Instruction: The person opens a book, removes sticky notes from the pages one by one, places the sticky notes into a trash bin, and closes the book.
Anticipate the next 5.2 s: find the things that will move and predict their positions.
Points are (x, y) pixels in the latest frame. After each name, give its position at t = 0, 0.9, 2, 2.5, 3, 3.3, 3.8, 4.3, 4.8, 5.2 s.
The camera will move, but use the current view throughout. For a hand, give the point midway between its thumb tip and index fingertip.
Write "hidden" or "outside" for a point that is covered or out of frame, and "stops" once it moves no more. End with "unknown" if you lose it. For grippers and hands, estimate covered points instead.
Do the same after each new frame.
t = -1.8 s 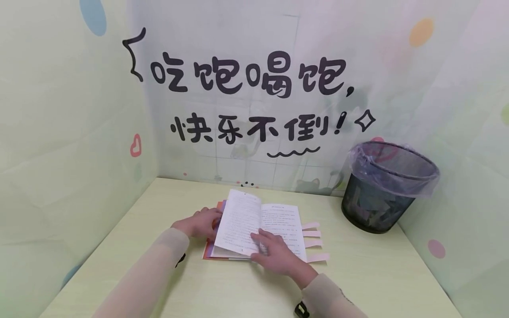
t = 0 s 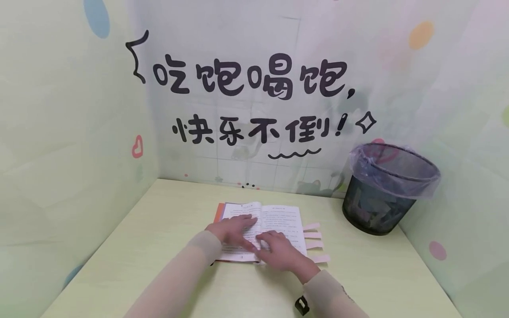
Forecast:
right hand: (250, 242) (288, 247) (285, 241) (281, 218) (268, 224) (255, 231) (243, 245) (242, 248) (242, 248) (263, 233)

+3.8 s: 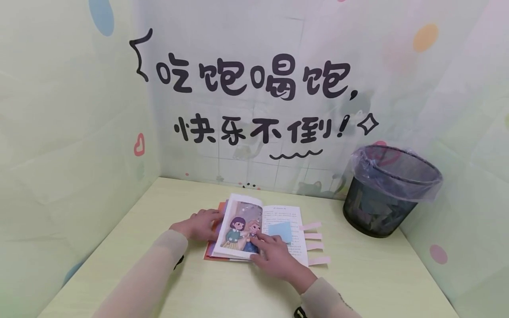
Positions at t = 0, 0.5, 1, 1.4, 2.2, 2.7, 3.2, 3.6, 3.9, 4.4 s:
blue square sticky note: (280, 232) (280, 232) (280, 232) (280, 232) (278, 234) (280, 234) (302, 210) (347, 172) (380, 154) (389, 172)
left hand: (218, 226) (229, 217) (252, 224) (255, 230) (256, 233) unknown
right hand: (244, 245) (243, 248) (243, 248) (263, 233) (282, 236) (285, 238) (308, 216) (351, 179) (385, 162) (400, 167)

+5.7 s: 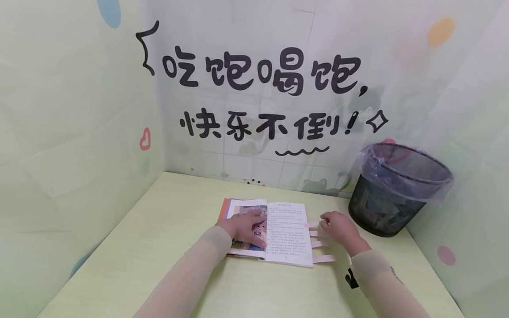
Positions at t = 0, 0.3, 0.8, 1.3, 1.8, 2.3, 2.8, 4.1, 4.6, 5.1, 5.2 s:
pink sticky note strip: (315, 224) (315, 226) (316, 227) (330, 206) (347, 180) (391, 155) hidden hidden hidden hidden hidden

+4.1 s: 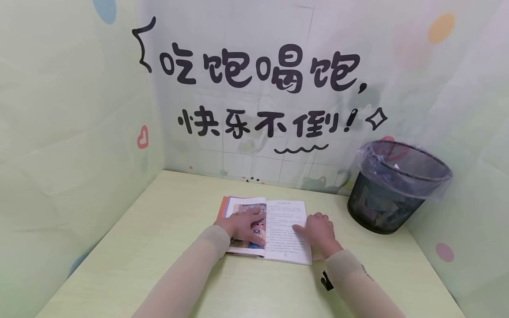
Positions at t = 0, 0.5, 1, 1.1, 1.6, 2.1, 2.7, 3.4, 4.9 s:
right hand: (294, 228) (293, 223) (289, 206) (289, 207) (279, 212) (257, 224) (249, 233) (247, 235) (292, 230)

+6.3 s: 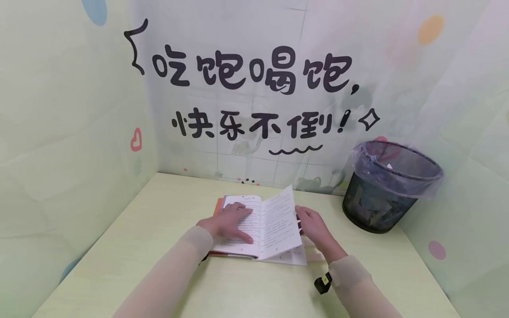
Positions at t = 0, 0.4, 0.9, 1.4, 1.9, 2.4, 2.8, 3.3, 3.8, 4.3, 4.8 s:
left hand: (246, 224) (230, 226) (225, 226) (224, 226) (214, 224) (217, 213) (248, 221) (252, 225) stops
right hand: (286, 208) (283, 211) (272, 214) (252, 227) (244, 235) (242, 238) (242, 238) (244, 237) (286, 226) (289, 222) (290, 216)

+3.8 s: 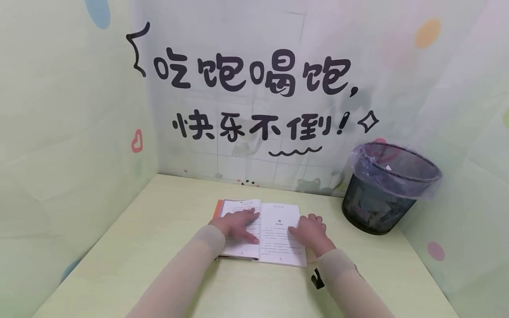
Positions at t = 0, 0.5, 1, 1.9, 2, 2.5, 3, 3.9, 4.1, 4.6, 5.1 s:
right hand: (286, 226) (289, 223) (290, 217) (288, 211) (288, 211) (279, 207) (256, 223) (242, 237) (242, 238) (242, 238) (276, 223)

